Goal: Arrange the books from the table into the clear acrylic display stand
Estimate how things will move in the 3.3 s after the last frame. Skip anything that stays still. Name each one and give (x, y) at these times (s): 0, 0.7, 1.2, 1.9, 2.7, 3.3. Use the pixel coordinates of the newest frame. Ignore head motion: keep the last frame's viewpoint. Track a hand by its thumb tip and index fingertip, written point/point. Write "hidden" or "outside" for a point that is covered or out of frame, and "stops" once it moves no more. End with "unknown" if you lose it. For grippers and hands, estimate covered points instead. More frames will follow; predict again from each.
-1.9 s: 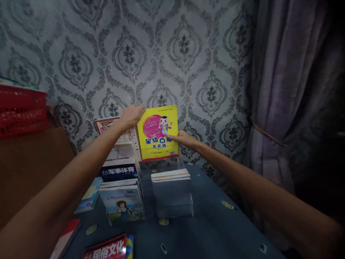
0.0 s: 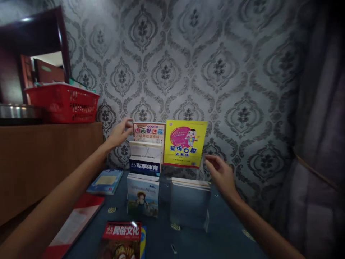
red hidden-picture puzzle book: (73, 225) (73, 225) (73, 225) (69, 234) (91, 215) (108, 200)
left hand: (133, 129)/(134, 121) (74, 211)/(78, 208) (62, 217)/(53, 221) (55, 228)/(49, 223) unknown
right hand: (204, 160)/(203, 158) (118, 249)/(113, 247) (119, 247)/(115, 248) (118, 248)/(115, 250) outside/(97, 236) (105, 205)/(104, 202)

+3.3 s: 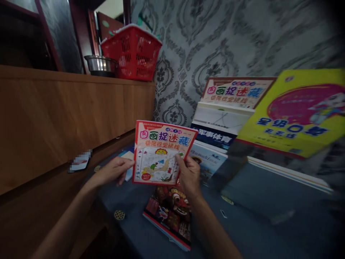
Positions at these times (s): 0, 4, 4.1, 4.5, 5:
red hidden-picture puzzle book: (162, 154) (291, 117) (293, 118) (287, 120) (287, 119)
left hand: (137, 162)/(131, 175) (295, 77)/(294, 77) (295, 78)/(292, 78) (287, 77)/(294, 71) (287, 78)/(289, 76)
right hand: (175, 155)/(171, 154) (340, 123)/(329, 129) (342, 122)/(327, 130) (338, 122)/(325, 132) (337, 124)/(318, 129)

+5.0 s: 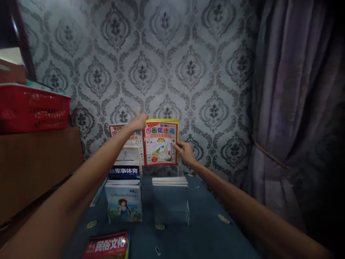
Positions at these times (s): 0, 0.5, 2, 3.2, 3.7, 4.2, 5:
left hand: (145, 125)/(148, 123) (146, 126)/(148, 123) (130, 131)/(128, 129) (119, 134)/(119, 135) (118, 137)/(120, 138) unknown
right hand: (171, 145)/(170, 147) (175, 147)/(177, 143) (170, 141)/(171, 139) (170, 143)/(171, 140) (171, 143)/(174, 141) (150, 154)/(150, 153) (132, 153)/(136, 155)

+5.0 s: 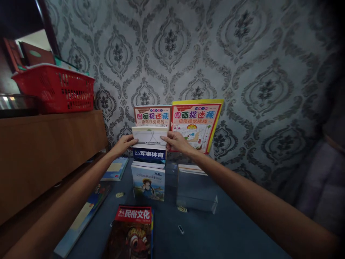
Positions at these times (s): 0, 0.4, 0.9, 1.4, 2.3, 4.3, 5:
white book with gray lines: (150, 138) (154, 139) (180, 145) (199, 147) (198, 146) (175, 149) (175, 149)
left hand: (139, 140)/(141, 140) (143, 140)/(143, 142) (165, 143)/(158, 146) (182, 143)/(179, 146) (181, 142)/(177, 146) (100, 176)/(98, 175) (106, 173)/(100, 174)
right hand: (159, 138)/(162, 140) (164, 137)/(166, 140) (191, 140)/(192, 142) (212, 140)/(209, 141) (211, 141)/(205, 135) unknown

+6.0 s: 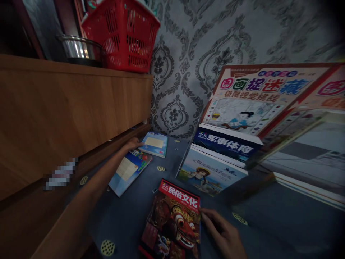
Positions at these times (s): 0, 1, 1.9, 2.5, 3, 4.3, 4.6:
blue carp storybook: (128, 170) (119, 187) (120, 188) (120, 188) (120, 188) (117, 191) (122, 184)
left hand: (145, 144)/(139, 146) (117, 179)/(117, 175) (122, 151)/(126, 150) (106, 150)/(97, 153) (121, 147)/(116, 141) (112, 175)/(116, 163) (104, 166)/(113, 170)
right hand: (200, 215)/(196, 213) (146, 211)/(141, 204) (133, 222)/(128, 213) (134, 222)/(127, 212) (134, 222)/(127, 211) (126, 238)/(124, 208) (139, 196)/(135, 182)

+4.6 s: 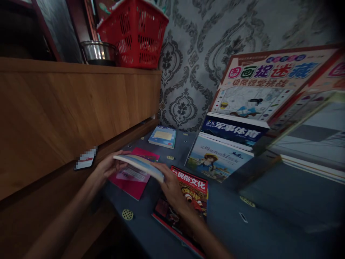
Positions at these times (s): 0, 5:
blue carp storybook: (139, 166) (200, 190)
left hand: (123, 151)/(129, 156) (192, 191)/(193, 177)

